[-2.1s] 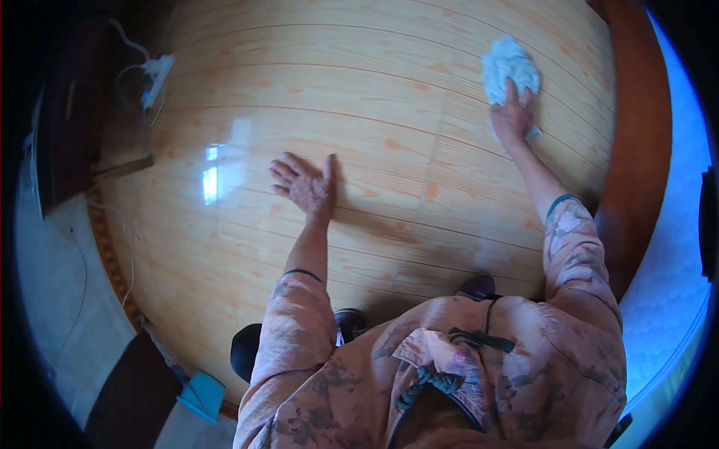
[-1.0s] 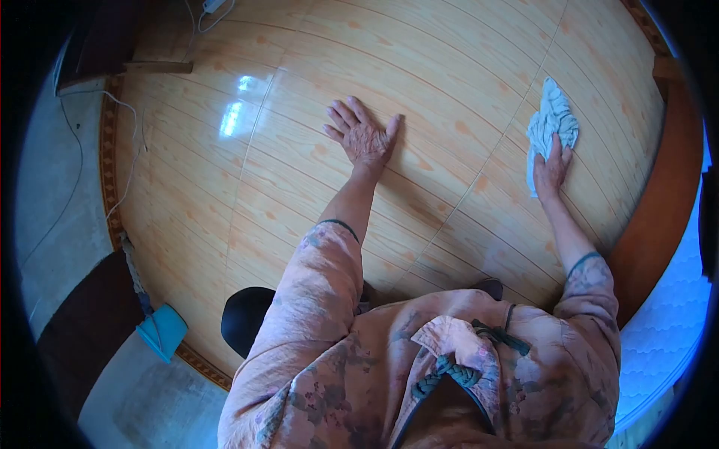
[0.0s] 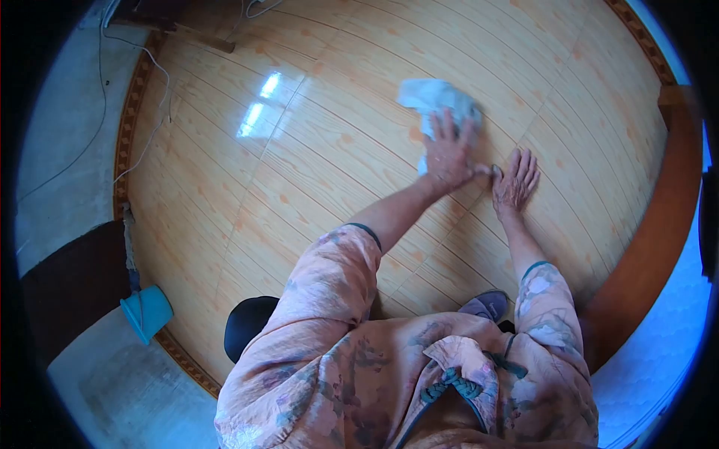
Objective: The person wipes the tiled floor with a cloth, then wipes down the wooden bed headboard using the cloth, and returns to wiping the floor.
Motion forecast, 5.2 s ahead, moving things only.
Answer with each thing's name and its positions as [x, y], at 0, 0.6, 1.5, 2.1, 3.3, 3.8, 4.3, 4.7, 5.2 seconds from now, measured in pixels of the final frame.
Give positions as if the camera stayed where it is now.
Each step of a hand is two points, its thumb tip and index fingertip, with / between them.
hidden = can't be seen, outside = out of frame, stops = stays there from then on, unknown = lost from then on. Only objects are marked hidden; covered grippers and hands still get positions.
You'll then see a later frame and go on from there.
off-white cleaning cloth: [439, 110] [324, 61] [403, 196] [229, 166] [228, 212] [236, 153] [411, 188] [241, 127] [319, 86]
left hand: [488, 171]/[468, 118] [332, 74]/[324, 52] [395, 230]/[410, 212] [233, 175]/[222, 163] [232, 227]/[223, 211] [239, 166]/[227, 153] [398, 202]/[413, 190] [249, 137]/[233, 124] [322, 100]/[312, 83]

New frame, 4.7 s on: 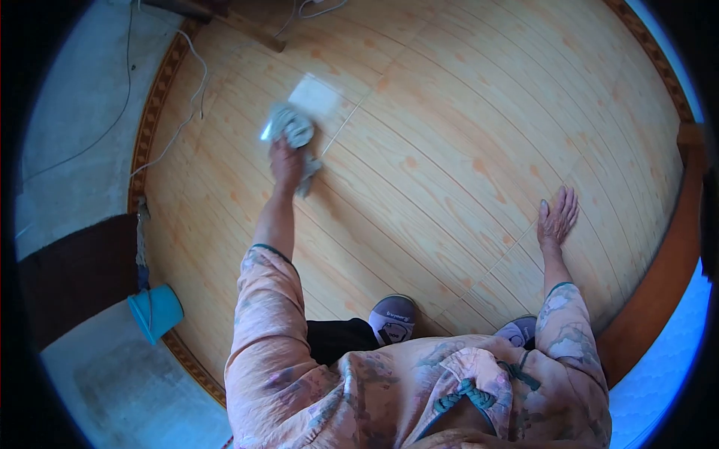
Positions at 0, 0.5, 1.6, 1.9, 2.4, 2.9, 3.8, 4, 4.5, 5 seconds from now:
off-white cleaning cloth: [292, 135] [394, 105] [298, 88] [263, 159] [466, 132] [513, 166] [516, 168] [477, 231] [579, 404] hidden
left hand: [300, 147]/[284, 130] [396, 121]/[385, 100] [308, 95]/[289, 89] [273, 162]/[262, 160] [465, 162]/[468, 135] [497, 199]/[516, 177] [500, 195]/[518, 172] [482, 242]/[480, 227] [560, 430]/[575, 390] unknown
right hand: [545, 202]/[565, 186] [545, 202]/[565, 187] [546, 204]/[566, 187] [547, 204]/[569, 189] [546, 203]/[569, 189] [546, 204]/[570, 189] [547, 208]/[567, 192] [557, 257]/[563, 253] [550, 425]/[529, 411] unknown

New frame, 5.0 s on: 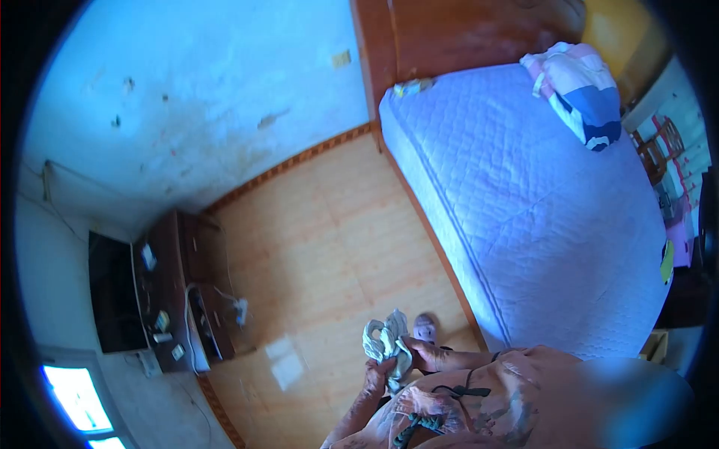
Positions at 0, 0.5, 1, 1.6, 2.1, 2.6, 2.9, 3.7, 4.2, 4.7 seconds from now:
off-white cleaning cloth: [389, 346] [361, 280] [280, 198] [322, 107] [350, 56] outside outside outside outside outside
left hand: [393, 360]/[393, 351] [356, 287]/[354, 271] [270, 200]/[277, 188] [308, 108]/[309, 106] [335, 68]/[337, 64] outside outside outside outside outside
right hand: [403, 337]/[386, 348] [393, 258]/[366, 264] [322, 181]/[299, 190] [339, 103]/[335, 103] [366, 48]/[364, 49] outside outside outside outside outside

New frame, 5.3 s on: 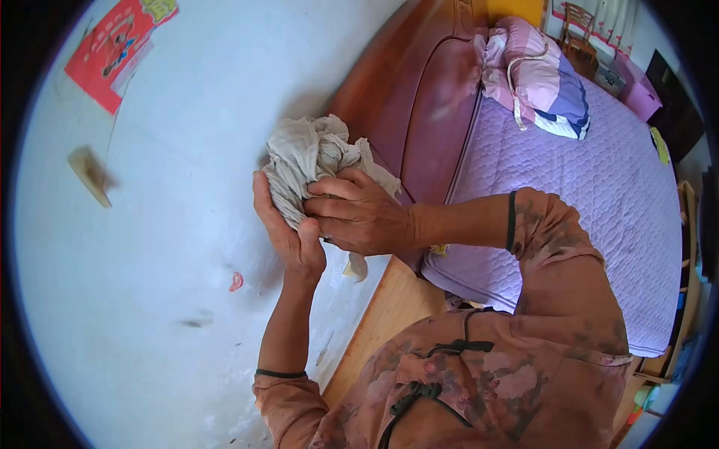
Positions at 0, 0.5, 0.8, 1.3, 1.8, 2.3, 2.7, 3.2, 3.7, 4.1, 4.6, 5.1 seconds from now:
off-white cleaning cloth: [317, 166] [415, 30] outside outside [470, 30] [436, 66] [439, 6] outside [469, 28] [474, 103] [470, 65] [462, 60]
left hand: [308, 224]/[260, 175] [387, 111]/[370, 63] [397, 119]/[374, 59] [399, 117]/[372, 63] [398, 121]/[376, 60] [395, 122]/[378, 61] [397, 123]/[378, 59] [399, 99]/[402, 51] [395, 121]/[370, 63] stops
right hand: [330, 232]/[322, 224] [414, 37]/[415, 34] outside outside [463, 21]/[465, 21] [434, 96]/[436, 86] [432, 12]/[434, 10] outside [470, 11]/[471, 15] [470, 85]/[473, 92] [461, 60]/[465, 59] [467, 39]/[468, 41]

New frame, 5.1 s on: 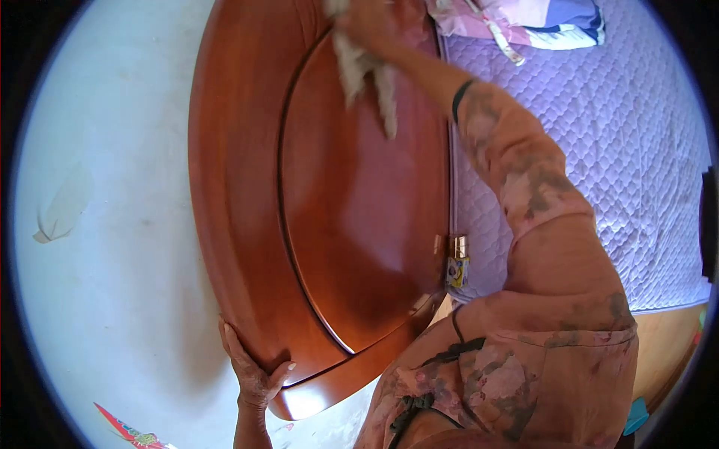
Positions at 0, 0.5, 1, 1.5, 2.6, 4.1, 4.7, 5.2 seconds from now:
off-white cleaning cloth: [362, 54] [453, 164] [406, 183] [266, 329] [418, 240] [434, 271] [358, 360] [288, 402]
left hand: [296, 363]/[227, 325] [294, 362]/[224, 324] [294, 364]/[223, 326] [295, 368]/[227, 326] [292, 365]/[225, 333] [286, 359]/[233, 329] [280, 369]/[228, 346] [290, 447]/[261, 413]
right hand: [344, 13]/[350, 11] [444, 157]/[446, 155] [388, 189]/[395, 169] [313, 344]/[298, 357] [404, 238]/[408, 226] [426, 259]/[429, 253] [352, 370]/[348, 354] [308, 422]/[295, 424]

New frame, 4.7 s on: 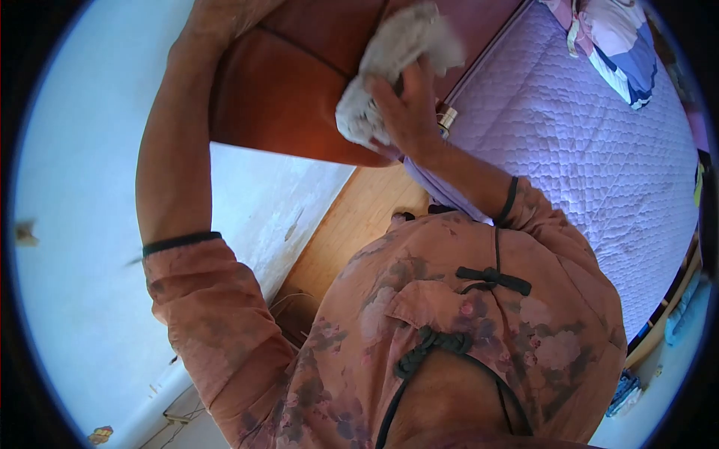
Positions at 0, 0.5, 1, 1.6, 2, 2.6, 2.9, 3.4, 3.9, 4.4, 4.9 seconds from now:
off-white cleaning cloth: [393, 72] [267, 44] [392, 157] [368, 182] [294, 162] [351, 226] [319, 242] [143, 208] [261, 135] [362, 171] [223, 158]
left hand: outside [207, 111]/[210, 25] [282, 112]/[230, 40] [264, 106]/[215, 58] [223, 140]/[200, 86] [304, 215]/[321, 198] [301, 218]/[320, 208] [187, 224]/[143, 213] [288, 146]/[264, 135] [350, 155]/[356, 151] [234, 160]/[228, 150]
right hand: [371, 85]/[381, 61] [235, 147]/[219, 123] [380, 162]/[390, 143] [378, 153]/[374, 150] [263, 132]/[269, 103] [352, 210]/[352, 194] [313, 264]/[305, 244] [252, 115]/[239, 69] [208, 16]/outside [220, 7]/outside [226, 7]/outside

